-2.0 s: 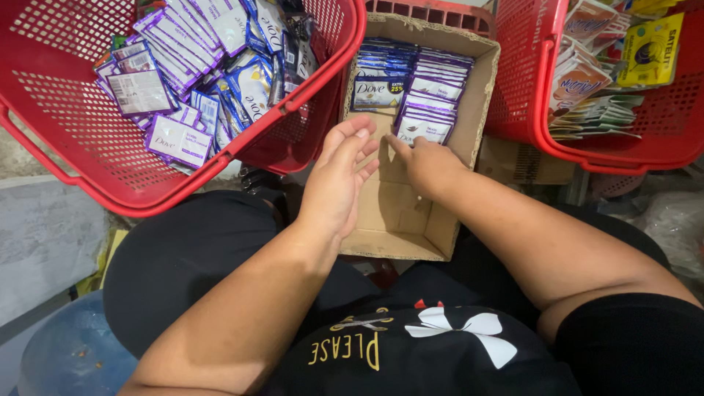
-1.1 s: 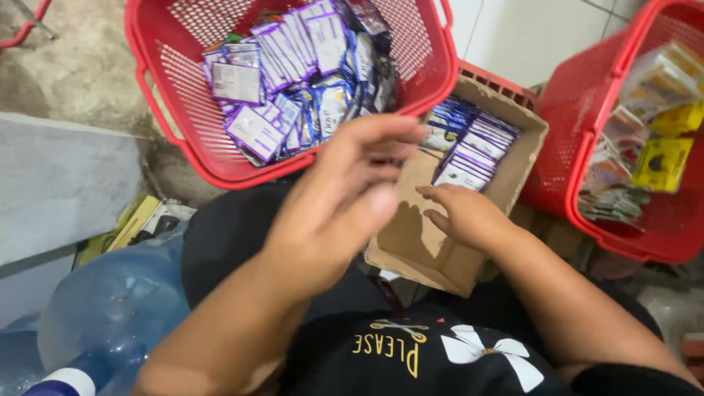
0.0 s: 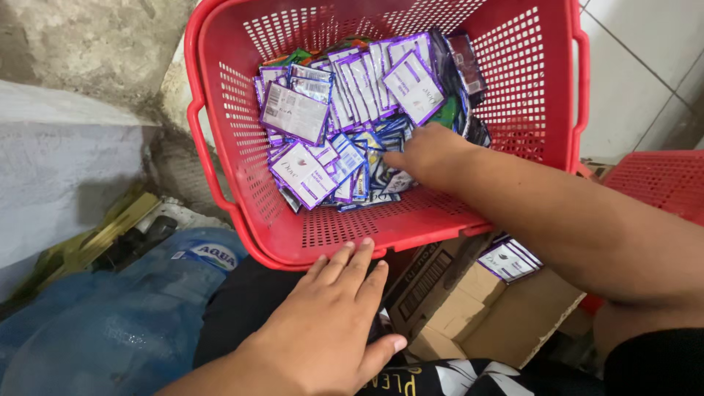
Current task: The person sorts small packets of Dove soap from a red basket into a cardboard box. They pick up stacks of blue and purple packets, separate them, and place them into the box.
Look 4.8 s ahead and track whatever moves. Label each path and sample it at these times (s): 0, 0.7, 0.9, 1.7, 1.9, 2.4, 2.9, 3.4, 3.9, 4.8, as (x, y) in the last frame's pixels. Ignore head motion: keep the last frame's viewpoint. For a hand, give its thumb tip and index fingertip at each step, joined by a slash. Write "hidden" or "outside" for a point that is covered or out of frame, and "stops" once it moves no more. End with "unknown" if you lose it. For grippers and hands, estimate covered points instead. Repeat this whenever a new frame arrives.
stack of blue and silver Dove packets: (401, 141) outside outside outside outside (608, 340) (595, 332) outside outside (661, 392)
blue Dove packet: hidden hidden hidden outside outside outside (595, 340) (470, 293) (507, 247) (532, 217)
blue Dove packet: hidden hidden hidden hidden hidden (561, 333) (551, 331) outside outside outside
silver Dove packet: hidden hidden hidden hidden hidden hidden hidden (624, 387) (608, 390) (590, 346)
blue Dove packet: hidden hidden hidden hidden outside (622, 291) (601, 274) (682, 363) (668, 364) (642, 328)
left hand: (401, 341)/(379, 259) outside/(508, 302) outside outside outside (577, 312)/(582, 276) (561, 309)/(557, 265) outside/(632, 365) outside/(630, 365) (582, 391)/(609, 322)
right hand: (415, 168)/(398, 162) outside outside outside outside outside (611, 359)/(626, 351) (484, 310)/(487, 284) (521, 260)/(522, 252) (525, 216)/(557, 206)

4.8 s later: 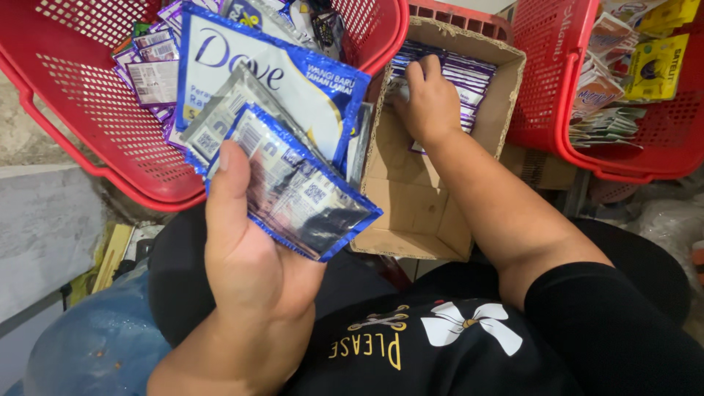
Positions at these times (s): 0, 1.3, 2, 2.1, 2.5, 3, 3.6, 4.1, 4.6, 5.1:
stack of blue and silver Dove packets: (275, 123) (329, 118) (313, 116) (314, 117) (317, 118) (322, 117) (318, 112) (333, 108) (347, 108) (367, 111)
blue Dove packet: (297, 184) (432, 185) (434, 114) (443, 107) (442, 103) (404, 109) (404, 98) hidden hidden hidden
silver Dove packet: (223, 116) (344, 138) (329, 144) (329, 146) (332, 146) (335, 144) (331, 140) (351, 141) (409, 160) (402, 155)
blue Dove packet: (275, 88) (332, 77) (312, 76) (313, 78) (317, 77) (324, 76) (318, 72) (335, 66) (363, 82) (380, 88)
left hand: (222, 149)/(266, 100) (295, 132)/(323, 95) (268, 142)/(303, 102) (268, 142)/(303, 101) (272, 142)/(305, 101) (278, 136)/(312, 96) (274, 131)/(307, 90) (313, 121)/(327, 100) (322, 124)/(335, 93) (345, 130)/(370, 108)
right hand: (396, 100)/(410, 76) (478, 195)/(488, 192) (458, 121)/(457, 95) (461, 122)/(461, 84) (457, 116)/(459, 85) (407, 119)/(407, 110) (396, 112)/(413, 86) (405, 159)/(417, 127) (440, 203)/(446, 173) (419, 222)/(421, 189)

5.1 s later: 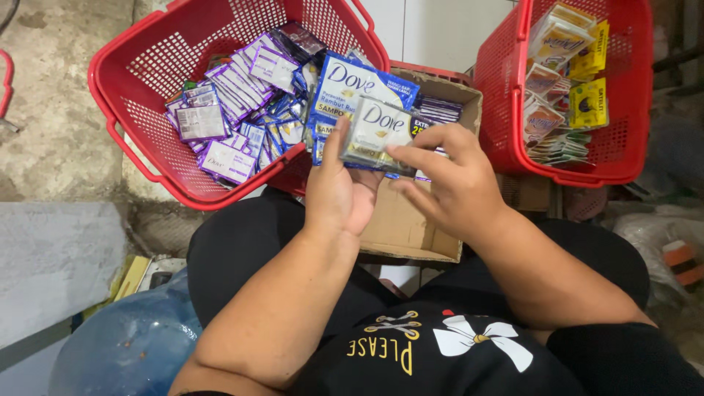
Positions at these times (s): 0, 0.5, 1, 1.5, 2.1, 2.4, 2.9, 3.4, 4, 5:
stack of blue and silver Dove packets: (354, 110) (318, 109) (287, 115) (282, 120) (287, 123) (291, 123) (298, 123) (299, 125) (299, 124) (323, 122)
silver Dove packet: (381, 136) (405, 114) (385, 141) (385, 139) (384, 144) (387, 135) (389, 119) (389, 115) (390, 125) (391, 136)
blue Dove packet: (363, 92) (319, 87) (278, 101) (275, 106) (279, 110) (283, 109) (291, 110) (293, 112) (292, 113) (321, 106)
left hand: (338, 123)/(357, 110) (297, 119)/(307, 100) (263, 128)/(276, 99) (261, 129)/(277, 101) (264, 133)/(280, 106) (267, 133)/(283, 106) (275, 131)/(293, 106) (276, 135)/(294, 109) (274, 136)/(289, 110) (296, 133)/(312, 114)
right hand: (396, 184)/(393, 149) (415, 128)/(414, 118) (379, 156)/(390, 145) (388, 160)/(387, 144) (382, 177)/(382, 149) (386, 166)/(378, 149) (390, 141)/(382, 128) (387, 140)/(384, 121) (389, 154)/(382, 146) (389, 186)/(378, 161)

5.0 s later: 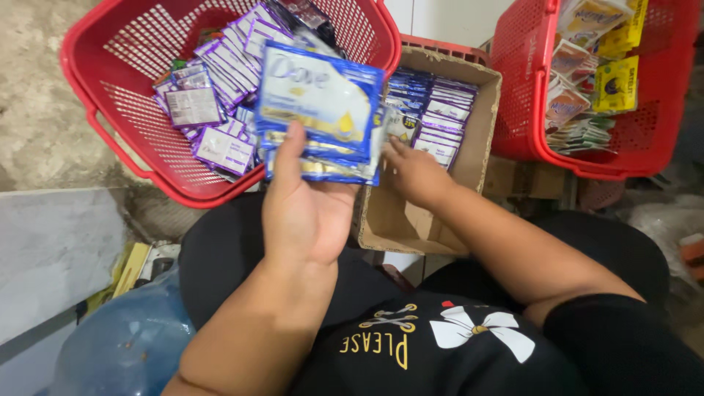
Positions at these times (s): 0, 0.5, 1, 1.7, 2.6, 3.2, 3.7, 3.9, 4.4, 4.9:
stack of blue and silver Dove packets: (321, 116) (397, 142) (316, 126) (319, 137) (321, 145) (329, 149) (334, 142) (341, 138) (364, 138) (357, 136)
blue Dove packet: (319, 97) (416, 126) (410, 102) (409, 135) (389, 144) (395, 128) (394, 129) (394, 129) hidden hidden
blue Dove packet: hidden hidden (320, 116) (320, 131) (321, 136) (331, 140) (336, 135) (343, 132) (373, 133) (401, 108)
left hand: (291, 129)/(308, 105) (394, 141)/(394, 119) (302, 131)/(305, 106) (300, 140)/(306, 114) (301, 143)/(309, 116) (309, 147)/(317, 125) (316, 142)/(325, 119) (325, 142)/(328, 121) (359, 139)/(352, 121) (354, 139)/(337, 119)
right hand: (393, 176)/(382, 148) (465, 149)/(464, 124) (434, 115)/(436, 110) (407, 171)/(402, 144) (400, 182)/(383, 150) (407, 167)/(391, 135) (402, 177)/(387, 148) (400, 176)/(389, 153) (420, 120)/(413, 118) (429, 111)/(434, 108)

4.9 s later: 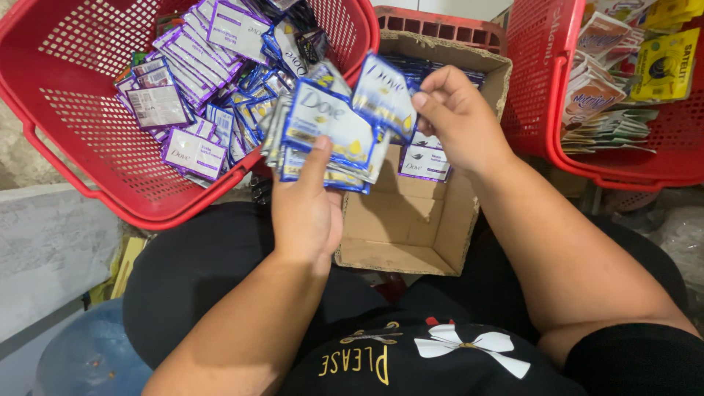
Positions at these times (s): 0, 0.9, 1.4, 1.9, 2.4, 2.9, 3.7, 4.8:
stack of blue and silver Dove packets: (328, 136) (313, 137) (316, 138) (318, 138) (320, 137) (320, 136) (319, 137) (339, 145)
blue Dove packet: (386, 97) (391, 126) (391, 130) (393, 128) (393, 127) (394, 130) (394, 128) hidden
blue Dove packet: (331, 125) (318, 125) (321, 126) (323, 127) (324, 126) (326, 125) (325, 127) (349, 135)
left hand: (323, 142)/(307, 117) (308, 143)/(301, 121) (311, 143)/(305, 121) (312, 145)/(305, 122) (313, 143)/(308, 121) (315, 143)/(310, 121) (314, 146)/(306, 121) (337, 151)/(336, 125)
right hand: (418, 100)/(424, 97) (399, 150)/(386, 132) (397, 168)/(380, 149) (399, 165)/(384, 145) (397, 168)/(384, 151) (392, 173)/(383, 164) (394, 172)/(380, 155) (394, 124)/(386, 121)

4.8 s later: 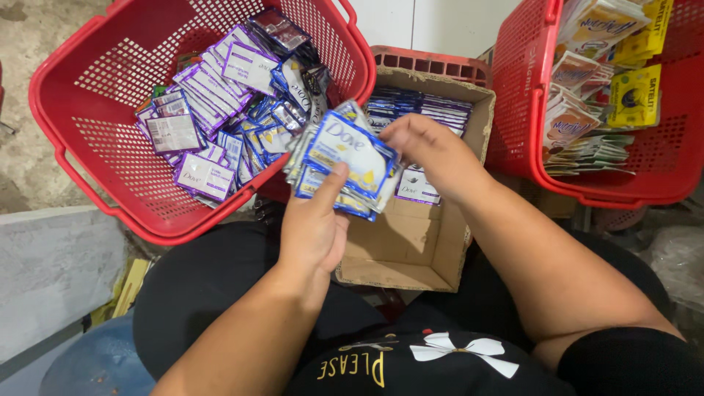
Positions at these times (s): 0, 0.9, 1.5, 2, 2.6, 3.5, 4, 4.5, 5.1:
stack of blue and silver Dove packets: (343, 163) (311, 165) (320, 170) (324, 171) (325, 172) (330, 169) (316, 168) (318, 171) (322, 170)
blue Dove packet: (352, 154) (386, 159) (390, 144) (389, 153) (388, 151) hidden hidden hidden hidden
silver Dove packet with Extra 25% label: hidden (329, 162) (336, 165) (339, 168) (342, 168) (350, 166) (380, 143) (380, 151) (377, 151)
left hand: (341, 168)/(340, 144) (304, 166)/(302, 142) (308, 167)/(308, 143) (311, 168)/(311, 144) (311, 169)/(313, 145) (324, 165)/(327, 145) (304, 163)/(306, 142) (309, 164)/(309, 140) (311, 164)/(312, 141)
right hand: (393, 144)/(386, 142) (403, 149)/(401, 143) (394, 168)/(387, 151) (388, 194)/(378, 180) (387, 186)/(375, 171) (380, 163)/(383, 158) (402, 147)/(406, 142) (400, 160)/(404, 147) (392, 181)/(374, 161)

